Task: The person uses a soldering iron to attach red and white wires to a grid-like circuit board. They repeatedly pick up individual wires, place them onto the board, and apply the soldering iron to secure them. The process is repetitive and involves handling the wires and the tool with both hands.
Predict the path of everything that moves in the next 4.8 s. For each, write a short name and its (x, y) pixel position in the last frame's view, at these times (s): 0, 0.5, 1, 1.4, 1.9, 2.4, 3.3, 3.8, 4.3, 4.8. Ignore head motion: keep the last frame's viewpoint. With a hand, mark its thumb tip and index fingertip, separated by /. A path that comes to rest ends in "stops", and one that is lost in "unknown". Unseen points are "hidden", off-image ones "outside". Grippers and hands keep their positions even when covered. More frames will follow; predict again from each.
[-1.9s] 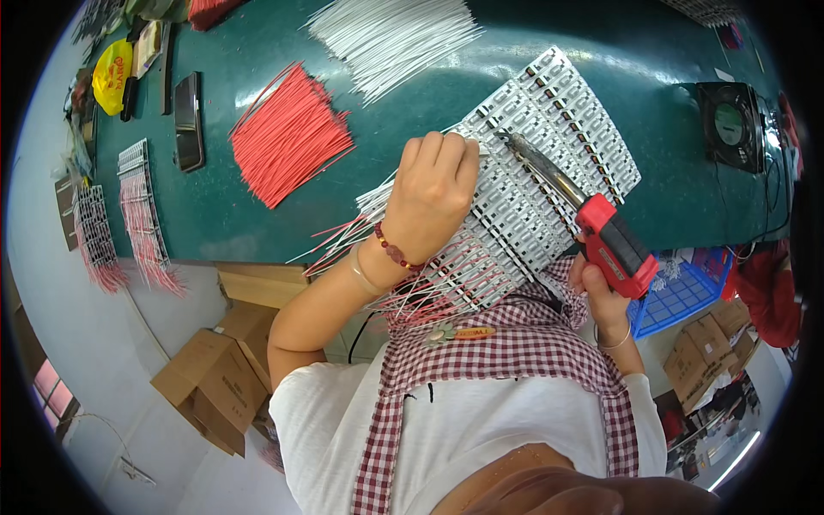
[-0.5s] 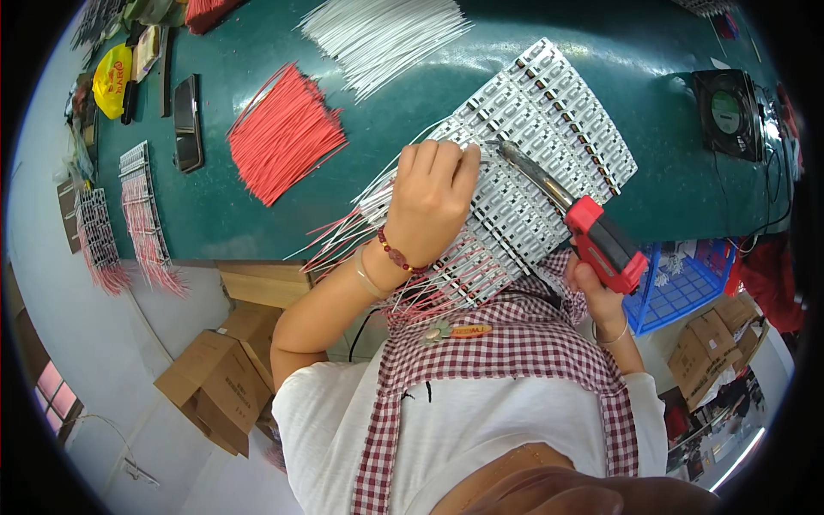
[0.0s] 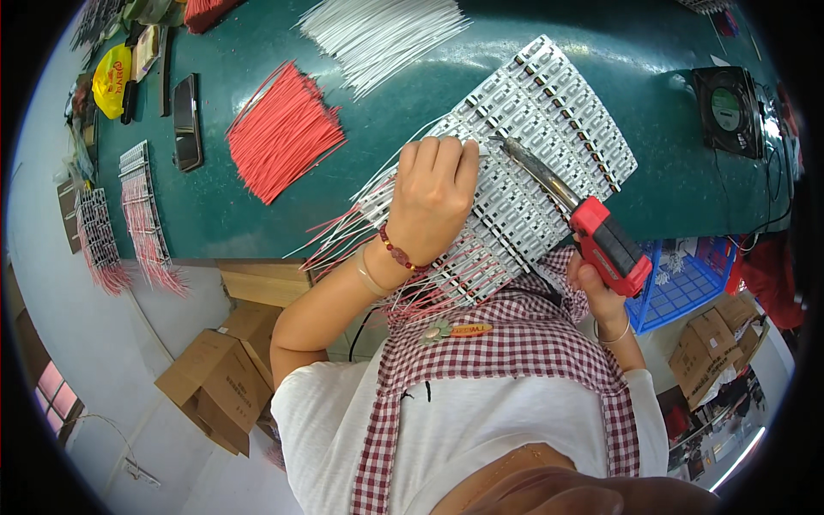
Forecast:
red soldering gun: (595, 227) (602, 232) (592, 238) (599, 244) (595, 249) (578, 244) (644, 207) (646, 195) (640, 179) (643, 180)
small bunch of white wires: (380, 200) (376, 200) (386, 213) (386, 210) (401, 218) (428, 198) (470, 166) (467, 166) (444, 171) hidden
left hand: (460, 171)/(473, 143) (463, 179)/(478, 148) (467, 182)/(481, 158) (468, 183)/(482, 158) (479, 190)/(494, 166) (465, 194)/(480, 172) (457, 170)/(464, 164) (453, 170)/(457, 167) (433, 180)/(438, 171) (434, 233)/(455, 209)
right hand: (569, 268)/(573, 245) (578, 279)/(582, 236) (566, 273)/(568, 261) (569, 276)/(572, 264) (570, 280)/(573, 269) (560, 282)/(571, 255) (634, 237)/(613, 218) (639, 218)/(618, 188) (632, 204)/(619, 165) (635, 202)/(615, 173)

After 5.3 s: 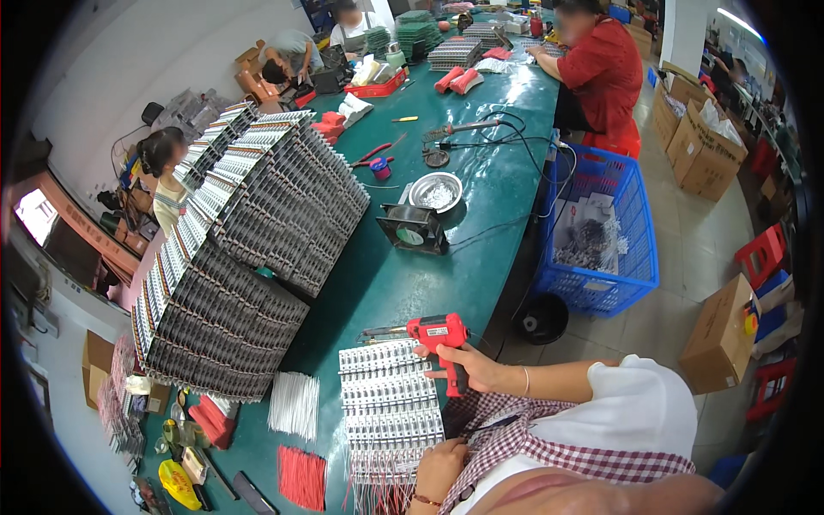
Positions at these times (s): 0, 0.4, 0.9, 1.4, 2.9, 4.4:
red soldering gun: (433, 331) (430, 330) (425, 330) (430, 329) (436, 329) (461, 376)
small bunch of white wires: hidden hidden hidden (451, 446) (446, 445) (383, 418)
left hand: (464, 455)/(464, 452) (454, 454)/(452, 456) (448, 454)/(448, 454) (445, 448)/(445, 444) (439, 451)/(440, 445) (387, 432)/(380, 420)
right hand: (437, 346)/(421, 339) (434, 346)/(419, 339) (430, 346)/(417, 343) (435, 345)/(421, 341) (443, 343)/(431, 351) (475, 400)/(470, 394)

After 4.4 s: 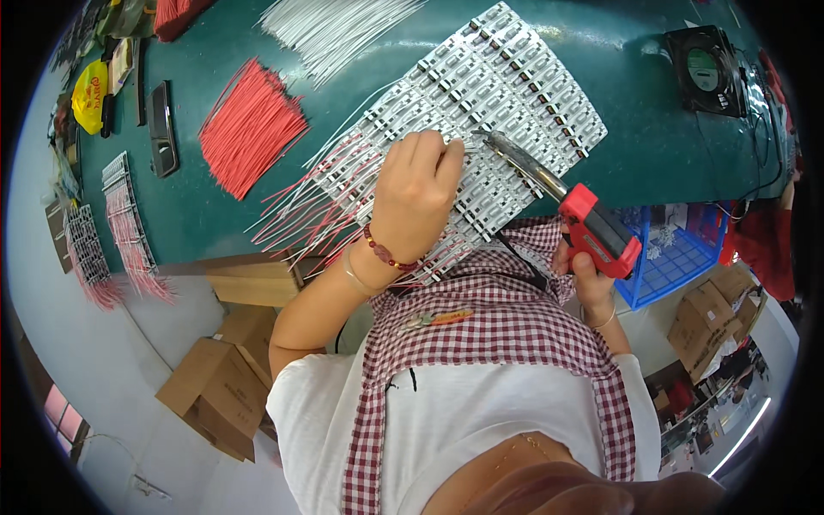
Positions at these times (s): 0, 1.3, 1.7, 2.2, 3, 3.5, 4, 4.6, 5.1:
red soldering gun: (585, 214) (606, 231) (747, 256) (764, 210) (574, 229) (572, 232) (583, 238) (577, 241) (590, 249)
small bunch of white wires: (462, 145) (461, 145) hidden hidden (472, 153) (472, 154) (471, 152) (479, 163) (480, 162)
left hand: (445, 166)/(458, 146) (444, 167)/(455, 143) (436, 165)/(447, 142) (428, 160)/(440, 145) (452, 175)/(467, 153) (451, 174)/(466, 152) (453, 174)/(466, 150) (460, 183)/(475, 160) (459, 184)/(474, 161)
right hand: (572, 257)/(561, 231) (579, 272)/(574, 237) (735, 272)/(725, 219) (747, 195)/(740, 176) (550, 260)/(558, 247) (550, 264)/(558, 242) (555, 269)/(561, 251) (552, 272)/(558, 257) (559, 275)/(562, 263)

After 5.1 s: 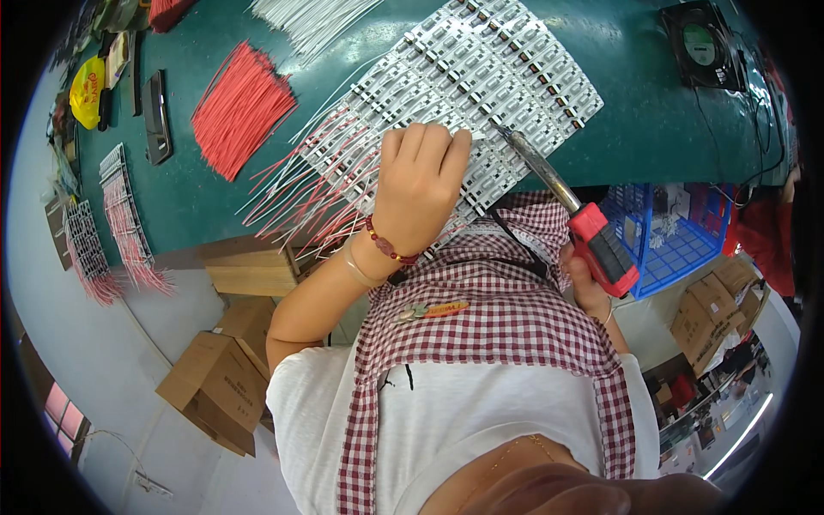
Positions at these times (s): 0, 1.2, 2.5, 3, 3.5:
red soldering gun: (592, 232) (586, 242) (589, 251) (581, 250) (589, 254)
small bunch of white wires: (474, 136) (490, 155) (494, 165) (497, 162) hidden
left hand: (452, 160)/(467, 135) (465, 179)/(483, 155) (470, 181)/(488, 162) stops
right hand: (560, 259)/(563, 247) (561, 269)/(563, 255) (558, 273)/(562, 262) stops

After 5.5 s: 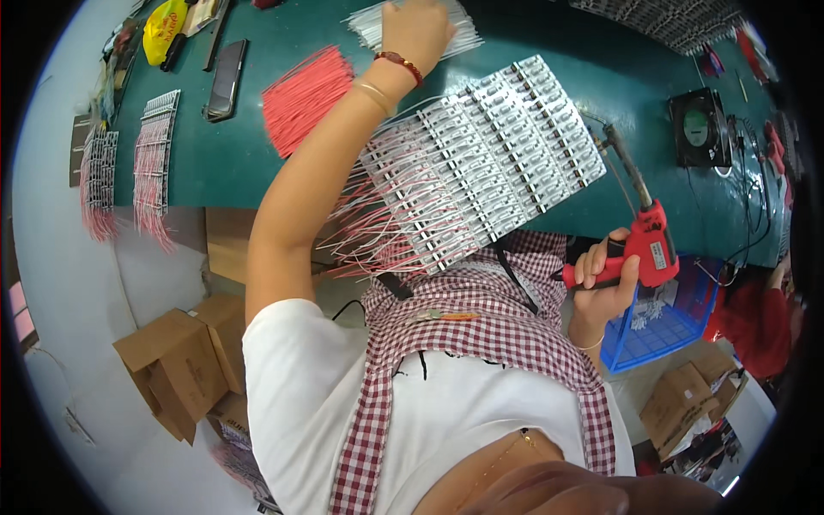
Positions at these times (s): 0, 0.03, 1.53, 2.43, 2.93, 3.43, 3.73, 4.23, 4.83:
red soldering gun: (649, 236) (649, 235) (636, 211) (643, 216) (584, 171) (557, 181) (568, 188) (581, 195) (564, 203)
small bunch of red wires: hidden hidden (373, 48) (391, 52) (365, 130) (364, 139) stops
left hand: (447, 26)/(434, 28) (444, 24)/(432, 24) (374, 56)/(385, 39) (394, 60)/(405, 54) (438, 119)/(455, 105) (438, 122)/(452, 108) (441, 121)/(453, 108) (447, 124)/(460, 107) (447, 130)/(460, 116)
right hand: (641, 257)/(615, 230) (639, 256)/(612, 229) (629, 235)/(601, 212) (635, 240)/(607, 214) (572, 205)/(560, 195) (535, 219)/(546, 208) (539, 227)/(550, 212) (559, 224)/(559, 208) (540, 239)/(549, 224)

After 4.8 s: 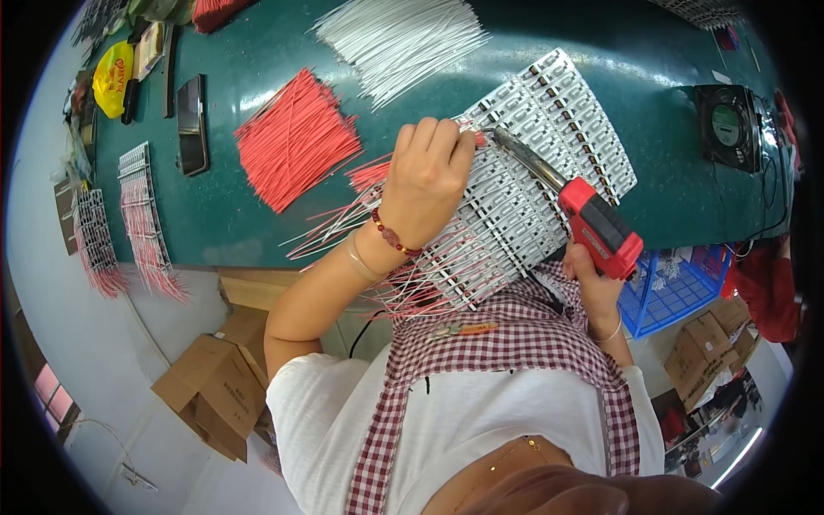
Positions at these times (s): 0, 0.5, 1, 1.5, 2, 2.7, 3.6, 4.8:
red soldering gun: (586, 211) (584, 215) (584, 214) (596, 217) (604, 221) (588, 223) (587, 233) (590, 218)
small bunch of red wires: (373, 173) (374, 175) (373, 172) (374, 174) (375, 184) (384, 195) (388, 202) (479, 158)
left hand: (459, 153)/(472, 135) (459, 153)/(472, 136) (459, 153)/(468, 133) (462, 153)/(470, 136) (467, 157)/(478, 137) (470, 168)/(482, 149) (471, 174)/(486, 156) (462, 164)/(471, 157)
right hand: (563, 250)/(571, 233) (563, 252)/(570, 239) (564, 252)/(572, 237) (568, 256)/(576, 240) (583, 256)/(584, 227) (566, 263)/(572, 242) (568, 268)/(571, 257) (575, 257)/(579, 237)

